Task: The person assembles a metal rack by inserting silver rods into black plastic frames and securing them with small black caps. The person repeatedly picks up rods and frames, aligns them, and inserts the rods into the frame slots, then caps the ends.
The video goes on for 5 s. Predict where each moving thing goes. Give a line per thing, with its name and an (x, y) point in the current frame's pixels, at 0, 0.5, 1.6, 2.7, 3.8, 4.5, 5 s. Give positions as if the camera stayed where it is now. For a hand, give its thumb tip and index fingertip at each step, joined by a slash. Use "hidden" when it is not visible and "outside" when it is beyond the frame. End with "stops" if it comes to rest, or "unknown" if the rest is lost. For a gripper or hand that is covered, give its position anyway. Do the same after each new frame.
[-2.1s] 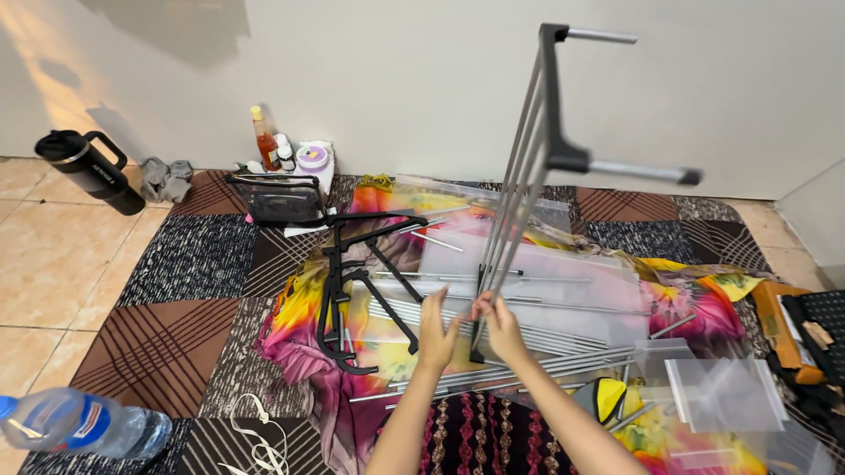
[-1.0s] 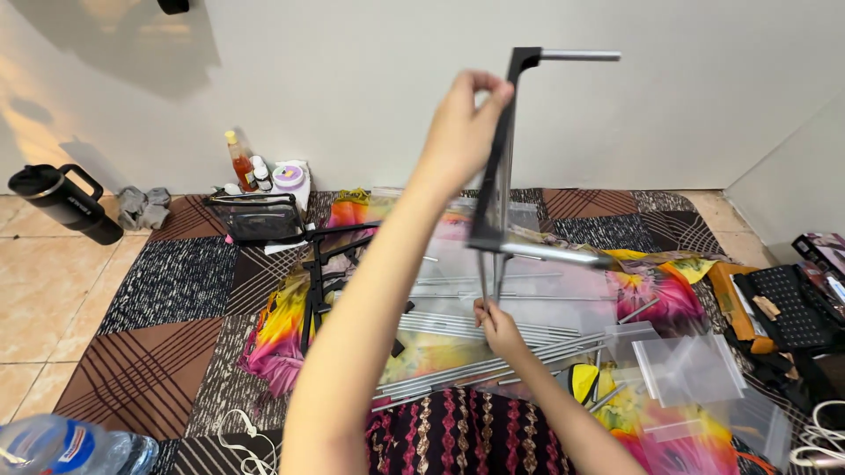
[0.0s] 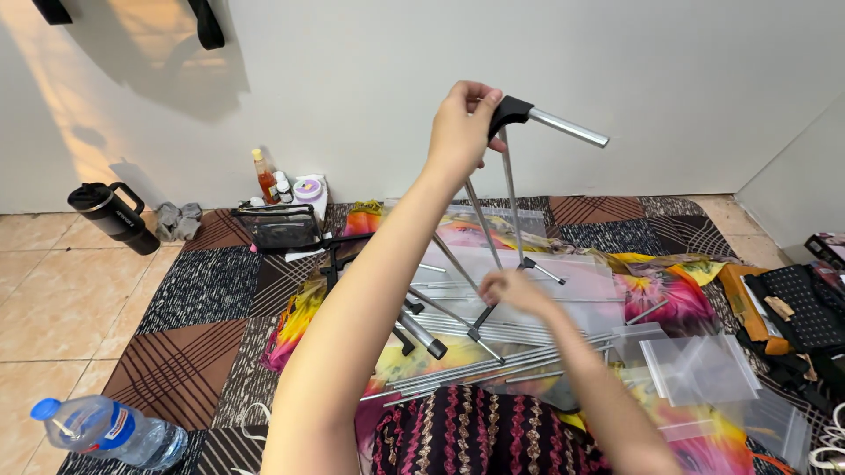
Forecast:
rack shelf of silver rods and black end frames: (469, 244) (492, 248) (496, 248) (501, 258) (502, 249) (586, 181) (508, 264)
small black end cap: hidden hidden (639, 165) (653, 156) (654, 128) hidden hidden
left hand: (497, 91)/(490, 96) (548, 89)/(539, 116) (562, 126)/(561, 129) (592, 124)/(587, 123) (582, 100)/(572, 99) (410, 152)/(383, 144) (371, 298)/(367, 305)
right hand: (492, 292)/(480, 294) (559, 146)/(580, 127) (648, 172)/(662, 164) (662, 162)/(672, 163) (692, 164)/(740, 141) (660, 192)/(652, 189) (613, 288)/(613, 286)

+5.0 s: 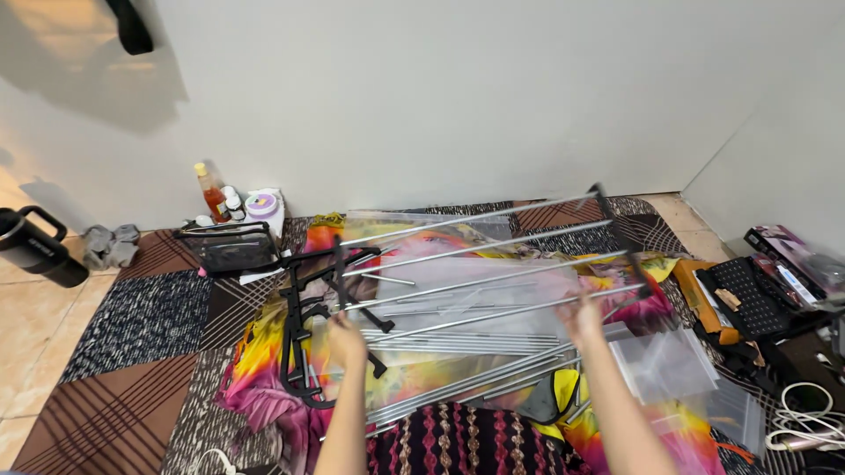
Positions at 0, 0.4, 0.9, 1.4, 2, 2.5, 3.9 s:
rack shelf of silver rods and black end frames: (482, 268) (445, 301) stops
left hand: (341, 312)/(337, 319) (322, 332)/(320, 337) (340, 316)/(325, 299) (342, 313)/(330, 294) (344, 314)/(331, 296) (345, 312)/(334, 293) (351, 314)/(331, 298)
right hand: (586, 287)/(585, 285) (523, 317)/(519, 332) (565, 285)/(568, 267) (562, 295)/(563, 277) (560, 291)/(562, 273) (562, 296)/(565, 276) (557, 375)/(571, 378)

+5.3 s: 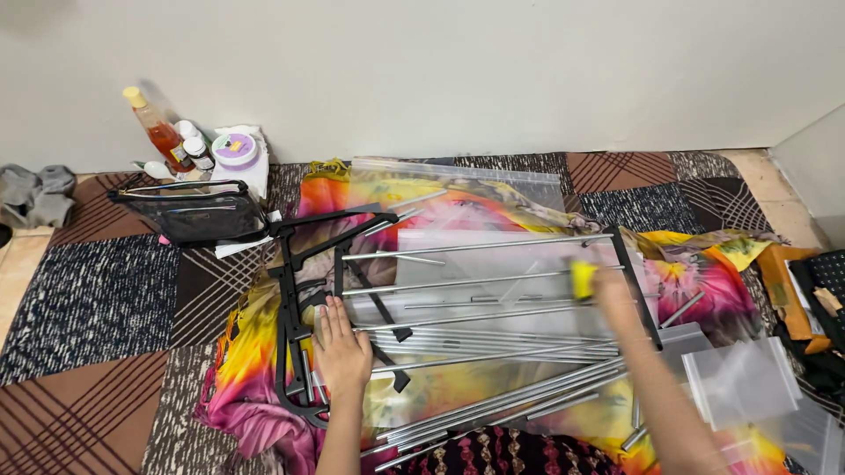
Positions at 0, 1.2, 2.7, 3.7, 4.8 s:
yellow and grey cloth: (584, 280) (565, 241) (683, 333) stops
left hand: (360, 330)/(334, 298) (363, 334)/(335, 302) (442, 316)/(420, 285) (434, 327)/(410, 296) (442, 327)/(414, 297)
right hand: (599, 277)/(594, 277) (602, 240)/(599, 237) (487, 311)/(491, 279) (552, 319)/(561, 293) (442, 280)/(443, 277)

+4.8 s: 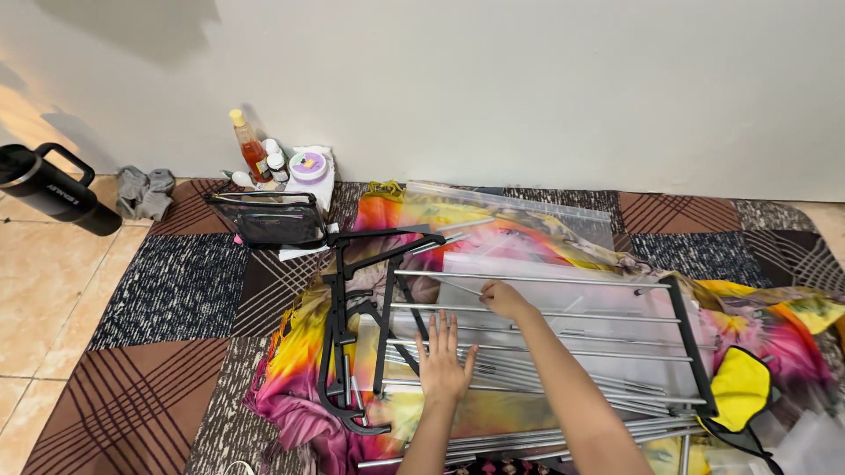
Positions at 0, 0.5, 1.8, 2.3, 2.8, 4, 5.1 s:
rack shelf of silver rods and black end frames: (539, 332) (539, 332) (513, 328) (514, 327) (511, 327) (669, 293) (713, 338)
small black end cap: (636, 292) (636, 292) (637, 287) (635, 283) (628, 282) outside outside
short silver rod: (459, 286) (555, 297) (749, 413) hidden hidden outside (716, 343)
left hand: (477, 344)/(451, 310) (471, 317)/(450, 295) (579, 388)/(575, 383) (583, 385)/(578, 383) (582, 384)/(576, 383) (697, 310)/(696, 299) (741, 307)/(757, 312)
right hand: (481, 300)/(482, 298) (601, 311)/(595, 299) (752, 416)/(745, 407) (747, 406)/(738, 401) (716, 407)/(719, 402) outside outside

